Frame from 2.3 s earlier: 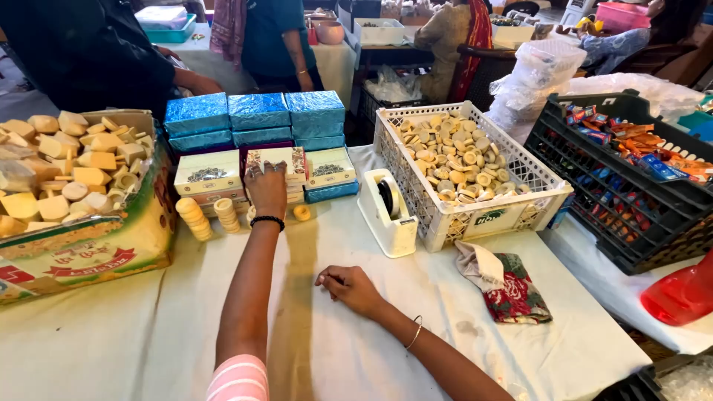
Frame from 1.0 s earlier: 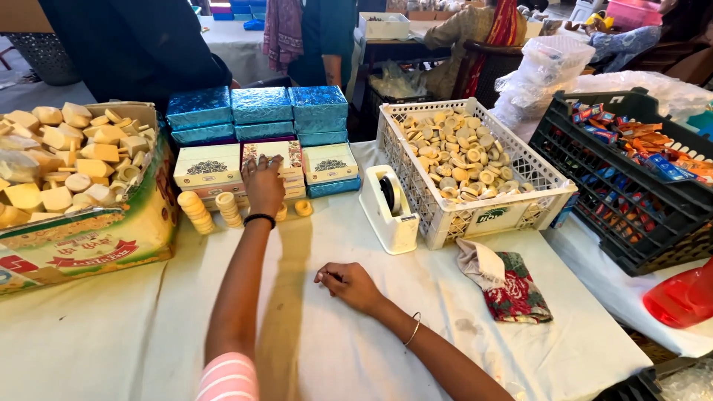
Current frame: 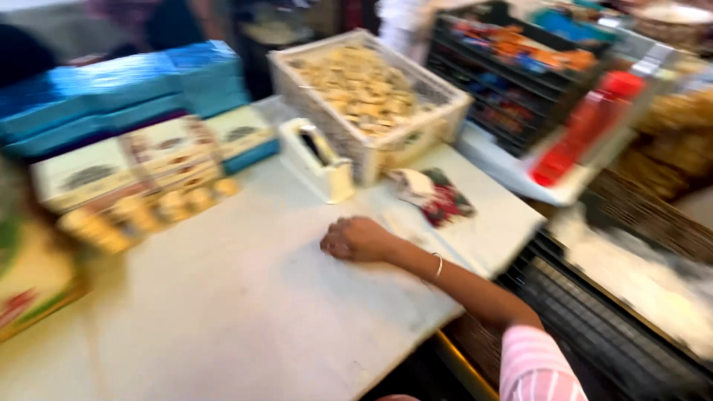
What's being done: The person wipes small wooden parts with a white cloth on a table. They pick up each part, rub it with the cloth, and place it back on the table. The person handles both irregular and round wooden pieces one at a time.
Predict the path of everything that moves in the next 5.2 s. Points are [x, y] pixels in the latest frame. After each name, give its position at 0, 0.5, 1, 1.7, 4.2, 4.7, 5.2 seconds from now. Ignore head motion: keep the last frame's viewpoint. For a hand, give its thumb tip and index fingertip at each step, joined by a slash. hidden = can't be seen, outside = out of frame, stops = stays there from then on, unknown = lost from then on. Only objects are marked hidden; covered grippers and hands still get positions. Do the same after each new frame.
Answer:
small white cloth: [410, 186] [401, 175] [420, 146] [422, 115] hidden hidden [397, 122]
faceted wooden spinning top with stem: hidden hidden hidden hidden outside outside [4, 210]
right hand: [332, 247]/[327, 245] [412, 184]/[405, 174] [423, 103]/[426, 104] [358, 111]/[358, 102] unknown

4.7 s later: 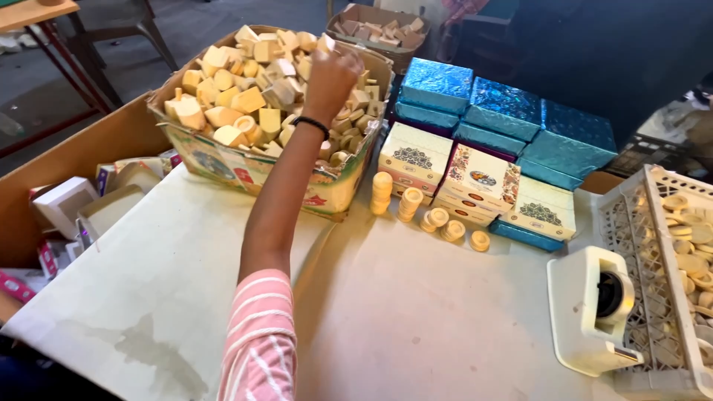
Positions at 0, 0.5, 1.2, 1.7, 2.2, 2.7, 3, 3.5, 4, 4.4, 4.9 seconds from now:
small white cloth: hidden outside [705, 313] outside [443, 380] [442, 371] [470, 384] outside [454, 371] [445, 380] [445, 400]
faceted wooden spinning top with stem: hidden hidden hidden hidden [441, 387] [433, 365] [441, 378] [445, 384] [449, 389] [447, 393] [443, 397]
faceted wooden spinning top with stem: [325, 46] [361, 146] [421, 315] [354, 324] stops
left hand: [351, 69]/[354, 62] [371, 90]/[365, 94] [403, 323]/[435, 309] [435, 390]/[438, 359] [436, 380]/[430, 345] [435, 375]/[428, 346] [424, 377]/[429, 357] [426, 389]/[427, 387] [422, 392]/[436, 388] [421, 384]/[425, 379] outside/[432, 398]

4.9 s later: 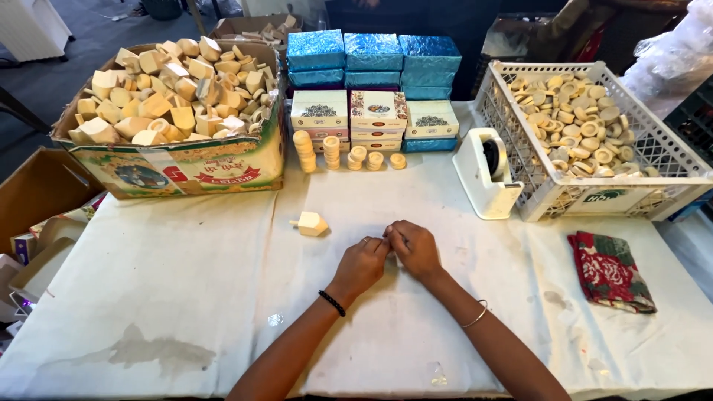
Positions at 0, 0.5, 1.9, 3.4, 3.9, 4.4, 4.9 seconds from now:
small white cloth: [390, 232] [396, 231] [407, 224] [413, 243] [393, 246] [412, 253] [423, 241]
left hand: [382, 252]/[387, 246] [389, 246]/[380, 255] [376, 248]/[383, 238] [369, 245]/[375, 236] [387, 245]/[386, 251] [390, 253]/[395, 245] [383, 247]/[384, 241]
right hand: [392, 230]/[389, 233] [409, 218]/[399, 209] [422, 219]/[407, 215] [410, 238]/[399, 225] [394, 248]/[386, 231] [413, 227]/[403, 237] [436, 211]/[426, 216]

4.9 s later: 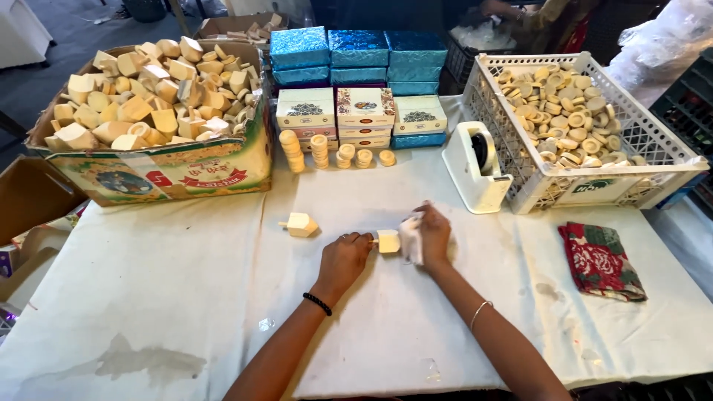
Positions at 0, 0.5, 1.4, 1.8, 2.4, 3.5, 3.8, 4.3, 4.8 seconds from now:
small white cloth: [411, 238] [408, 242] [402, 251] [389, 247] [370, 241] [365, 236] [364, 234] [401, 227] hidden
right hand: [423, 208]/[413, 213] [372, 242]/[364, 230] [391, 230]/[378, 222] [378, 245]/[372, 237] [371, 245]/[360, 225] [372, 246]/[360, 225] [373, 248]/[360, 224] [400, 227]/[389, 212] [379, 245]/[368, 227]

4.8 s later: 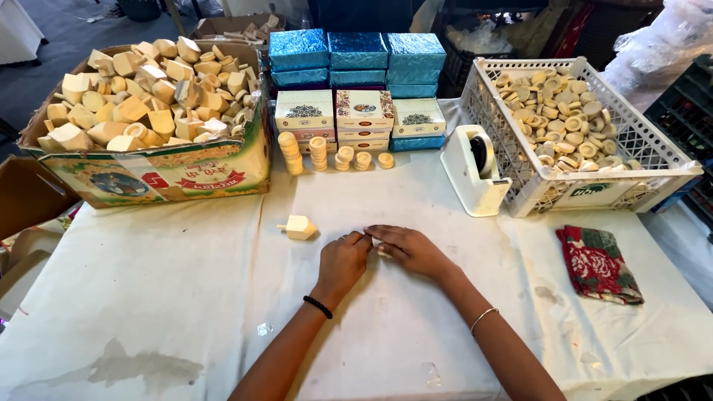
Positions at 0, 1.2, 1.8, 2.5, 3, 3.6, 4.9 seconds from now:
small white cloth: hidden [392, 215] [382, 246] [392, 241] hidden hidden [367, 241]
faceted wooden spinning top with stem: [382, 250] [372, 238] [379, 246] [386, 255] [390, 258] [390, 243] hidden
left hand: [366, 247]/[369, 247] [355, 229]/[356, 243] [365, 249]/[371, 244] [372, 253]/[379, 240] [382, 255]/[381, 249] [387, 257]/[380, 250] [385, 266]/[377, 247]
right hand: [379, 248]/[367, 231] [401, 220]/[396, 201] [374, 251]/[371, 235] [379, 239]/[377, 245] [389, 234]/[397, 244] [404, 220]/[385, 234] [380, 242]/[361, 225]

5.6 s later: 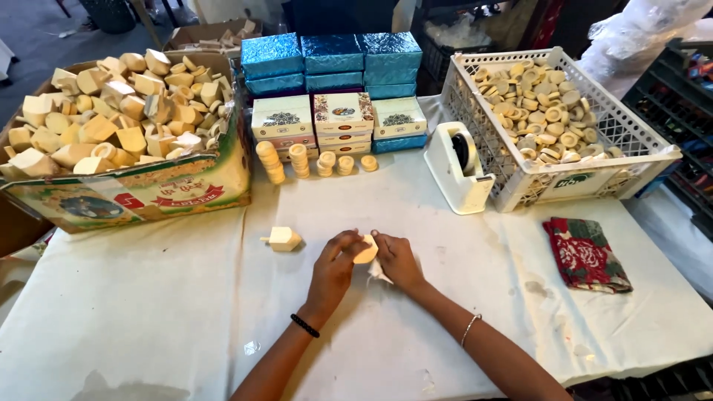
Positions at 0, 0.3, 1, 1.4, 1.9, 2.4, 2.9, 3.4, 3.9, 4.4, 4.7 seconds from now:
small white cloth: [378, 272] [383, 269] [388, 267] [390, 269] [388, 270] [379, 275] [386, 265] [354, 250] [395, 218] [484, 208] [484, 212]
faceted wooden spinning top with stem: [365, 250] [362, 248] [368, 247] [368, 250] [365, 251] [360, 264] [373, 248] [350, 253] [401, 222] hidden hidden
faceted wooden spinning top with stem: [284, 238] [284, 238] [284, 238] [284, 238] [284, 238] [284, 238] [284, 238] [284, 238] [284, 238] [344, 253] [364, 262]
left hand: [349, 260]/[365, 244] [342, 239]/[356, 258] [351, 240]/[367, 258] [364, 267]/[367, 241] [366, 263]/[372, 241] [339, 241]/[366, 253] [368, 272]/[379, 263] [362, 262]/[326, 219] [356, 254]/[352, 227] [355, 263]/[337, 228] [361, 276]/[355, 246]
right hand: [373, 234]/[380, 253] [378, 233]/[386, 243] [382, 235]/[392, 245] [383, 233]/[391, 245] [378, 240]/[388, 249] [377, 247]/[385, 252] [387, 227]/[386, 242] [359, 252]/[350, 232] [392, 229]/[397, 210] [474, 214]/[489, 201] [488, 213]/[483, 208]

